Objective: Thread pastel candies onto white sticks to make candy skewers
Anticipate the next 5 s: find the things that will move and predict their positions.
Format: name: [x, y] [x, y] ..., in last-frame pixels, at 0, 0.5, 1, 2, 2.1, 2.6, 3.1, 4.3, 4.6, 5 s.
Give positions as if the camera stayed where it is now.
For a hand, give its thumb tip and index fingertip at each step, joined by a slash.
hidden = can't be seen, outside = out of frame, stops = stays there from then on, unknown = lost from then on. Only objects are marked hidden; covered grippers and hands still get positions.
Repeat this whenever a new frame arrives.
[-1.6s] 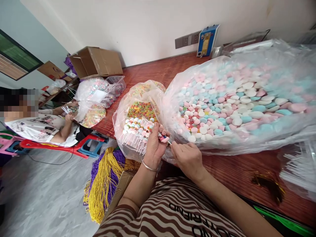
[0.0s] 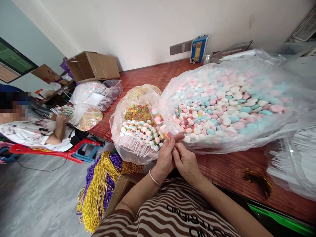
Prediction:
pastel candy skewer in clear wrapper: [164, 130] [159, 130] [177, 131] [186, 137] [192, 142] [184, 144] [210, 148] [224, 146] [224, 146] [216, 164]
gold twist tie: hidden hidden hidden hidden hidden hidden [258, 180] [214, 157] [215, 156] [229, 153]
left hand: [174, 138]/[181, 138] [171, 138]/[177, 143] [183, 146]/[184, 150] [195, 154]/[198, 153] [200, 163]/[203, 162] [197, 156]/[191, 157] [202, 155]/[202, 157] [222, 158]/[211, 156] [219, 157]/[210, 155] [209, 154]/[205, 156]
right hand: [174, 148]/[171, 151] [174, 152]/[171, 153] [180, 142]/[175, 145] [192, 158]/[185, 162] [200, 166]/[189, 169] [253, 183]/[253, 183] [255, 181]/[248, 177] [219, 158]/[218, 160] [219, 156]/[215, 158] [231, 165]/[223, 166]

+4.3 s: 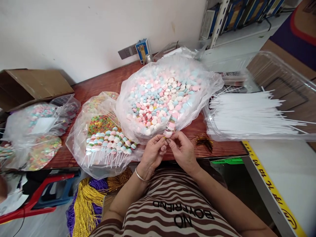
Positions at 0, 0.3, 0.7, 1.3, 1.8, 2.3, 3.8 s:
pastel candy skewer in clear wrapper: [170, 128] [170, 128] [164, 145] [158, 133] [141, 147] [123, 173] hidden
gold twist tie: [166, 139] [167, 138] [170, 132] [159, 144] [141, 165] [124, 184] hidden
left hand: [168, 138]/[166, 139] [167, 138]/[165, 139] [154, 139]/[156, 142] [156, 169]/[169, 159] [153, 162]/[137, 150] [106, 167]/[137, 160] unknown
right hand: [169, 139]/[170, 141] [168, 137]/[168, 139] [171, 141]/[170, 144] [157, 149]/[159, 153] [144, 147]/[140, 150] [132, 177]/[130, 182] [195, 143]/[192, 141]

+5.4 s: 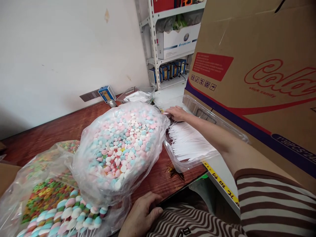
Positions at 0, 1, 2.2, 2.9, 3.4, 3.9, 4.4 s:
pastel candy skewer: hidden hidden hidden [70, 216] [49, 223] outside outside
left hand: [160, 211]/[164, 204] [163, 215]/[167, 206] outside outside outside outside outside

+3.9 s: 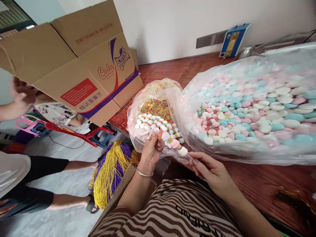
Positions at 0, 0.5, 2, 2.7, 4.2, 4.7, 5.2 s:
clear printed candy wrapper: [153, 136] [159, 136] [181, 131] [175, 125] [181, 127] [179, 128] [182, 121]
pastel candy skewer: [174, 144] [181, 146] [188, 141] [185, 141] [187, 137] [186, 142] [191, 136]
left hand: [158, 132]/[156, 137] [167, 134]/[162, 139] [187, 128]/[186, 132] [180, 119]/[178, 120] [179, 118]/[183, 121] [180, 116]/[182, 123] [180, 116]/[186, 120]
right hand: [193, 159]/[187, 156] [204, 168]/[197, 157] [198, 158]/[198, 158] [198, 157]/[196, 159] [198, 153]/[196, 150] [197, 156]/[193, 164] [201, 154]/[197, 153]

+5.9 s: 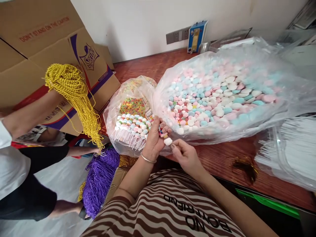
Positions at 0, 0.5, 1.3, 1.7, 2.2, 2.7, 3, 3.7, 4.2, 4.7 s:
clear printed candy wrapper: [155, 122] [157, 125] [159, 124] [158, 127] [151, 123] [153, 124] [156, 124] [158, 121] [160, 126] [165, 128]
pastel candy skewer: [163, 134] [166, 133] [165, 129] [162, 135] [158, 131] [160, 135] [162, 133] [165, 128] [167, 133] [170, 134]
left hand: [157, 114]/[161, 122] [156, 115]/[161, 121] [156, 113]/[161, 114] [154, 113]/[158, 117] [157, 114]/[158, 119] [156, 116]/[159, 120] [159, 117]/[162, 119] [170, 127]/[166, 125] [170, 130]/[168, 120] [173, 125]/[171, 124]
right hand: [172, 144]/[172, 151] [175, 146]/[174, 149] [176, 142]/[174, 138] [170, 144]/[168, 151] [172, 146]/[172, 140] [168, 146]/[167, 152] [168, 145]/[169, 150] [175, 144]/[172, 148] [178, 144]/[173, 152] [179, 145]/[175, 138]

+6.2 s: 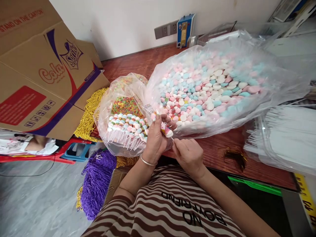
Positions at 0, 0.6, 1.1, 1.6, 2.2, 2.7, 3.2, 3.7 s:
clear printed candy wrapper: [156, 118] [158, 124] [174, 108] [184, 112] [167, 109] [160, 119] [160, 117] [168, 117]
pastel candy skewer: [164, 128] [165, 130] [173, 116] [181, 118] [170, 116] [165, 126] [165, 124] [171, 122]
left hand: [159, 112]/[167, 116] [168, 132]/[170, 127] [179, 132]/[180, 130] [181, 132]/[182, 128] [179, 125]/[178, 121] [150, 105]/[158, 109] [162, 110]/[167, 113] [170, 118]/[180, 121]
right hand: [174, 142]/[173, 145] [179, 139]/[177, 146] [186, 134]/[183, 132] [183, 132]/[182, 133] [181, 137]/[177, 136] [177, 144]/[173, 137] [176, 137]/[172, 144] [179, 135]/[176, 140]

